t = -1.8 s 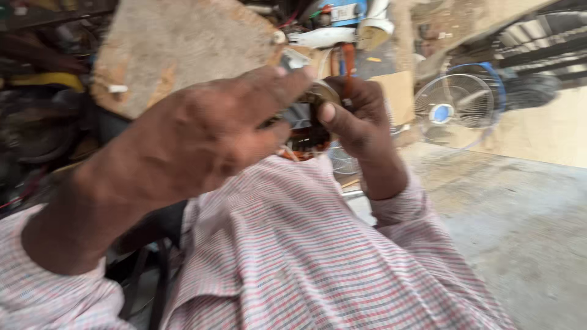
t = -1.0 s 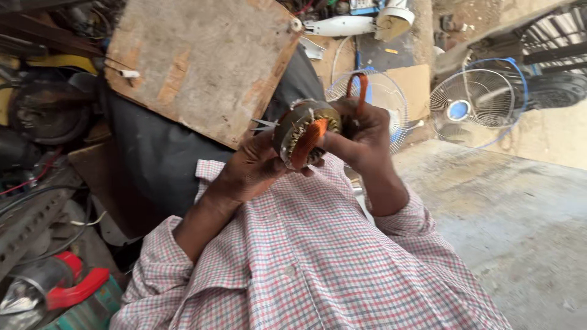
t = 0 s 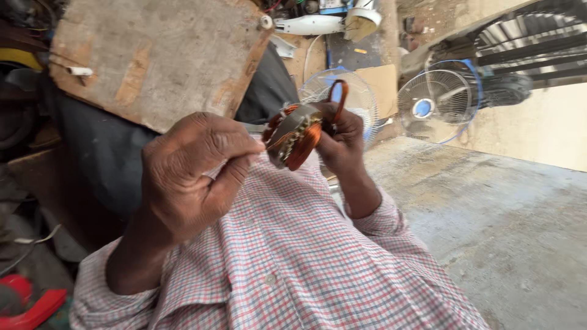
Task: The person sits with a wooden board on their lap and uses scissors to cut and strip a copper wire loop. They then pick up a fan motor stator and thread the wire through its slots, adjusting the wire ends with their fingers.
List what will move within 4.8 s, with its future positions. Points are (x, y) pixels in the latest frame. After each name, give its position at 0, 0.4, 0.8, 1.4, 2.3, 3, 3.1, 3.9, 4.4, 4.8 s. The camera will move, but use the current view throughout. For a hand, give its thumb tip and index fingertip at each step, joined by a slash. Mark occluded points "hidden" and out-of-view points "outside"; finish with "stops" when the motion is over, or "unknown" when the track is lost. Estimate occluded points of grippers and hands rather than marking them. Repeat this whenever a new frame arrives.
fan motor stator with copper windings: (293, 136) (300, 128) (316, 144) (324, 156) (305, 188) (298, 194) (294, 199) (291, 200) (306, 211) (290, 204)
copper wire loop: (339, 97) (356, 100) (354, 101) (352, 108) (312, 140) (312, 147) stops
left hand: (260, 151)/(260, 145) (232, 208)/(242, 195) (257, 201)/(250, 179) (302, 173)/(310, 150) (306, 219)/(304, 187) (300, 226)/(304, 212) (312, 211)/(308, 203) (288, 237)/(283, 225) (321, 180)/(306, 170) (304, 158)/(302, 147)
right hand: (308, 129)/(307, 112) (316, 128)/(320, 109) (332, 134)/(319, 120) (323, 149)/(321, 125) (307, 180)/(286, 167) (303, 189)/(283, 175) (306, 189)/(284, 175) (304, 188)/(284, 177) (302, 191)/(290, 175) (302, 193)/(289, 174)

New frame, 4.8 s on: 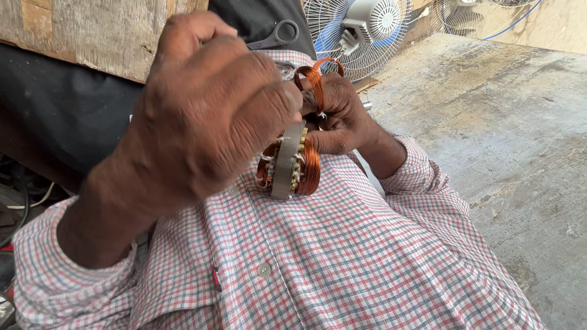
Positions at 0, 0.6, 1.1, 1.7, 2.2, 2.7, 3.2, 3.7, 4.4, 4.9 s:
fan motor stator with copper windings: (288, 160) (279, 139) (277, 98) (250, 88) (198, 81) (179, 64) hidden hidden (139, 61) (139, 61)
copper wire loop: (316, 81) (315, 69) (326, 34) (346, 48) (354, 13) (351, 9) (296, 53) (288, 50) (282, 42) (274, 46)
left hand: (295, 109)/(292, 92) (218, 163)/(205, 95) (77, 145)/outside (239, 97)/(207, 53) (184, 77)/(166, 59) (162, 64)/(146, 48) (258, 82)/outside (267, 60)/outside outside (227, 42)/outside
right hand: (302, 145)/(284, 118) (300, 134)/(284, 104) (295, 100)/(293, 65) (268, 101)/(273, 43) (370, 43)/(333, 88) (368, 45)/(336, 92) (314, 90)/(297, 122) (304, 77)/(281, 70) (403, 58)/(390, 63) (321, 29)/(315, 24)

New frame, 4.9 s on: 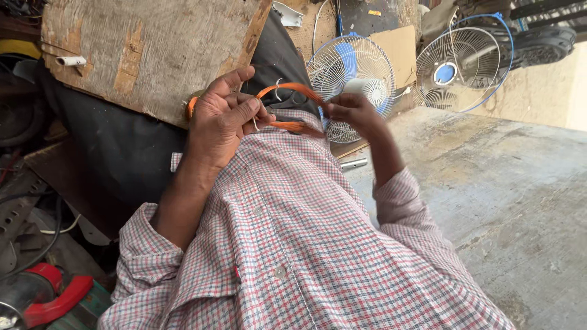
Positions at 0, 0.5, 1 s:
copper wire loop: (289, 107) (269, 105) (269, 111)
right hand: (325, 97)/(320, 94) (267, 121)/(275, 103) (264, 130)/(263, 112)

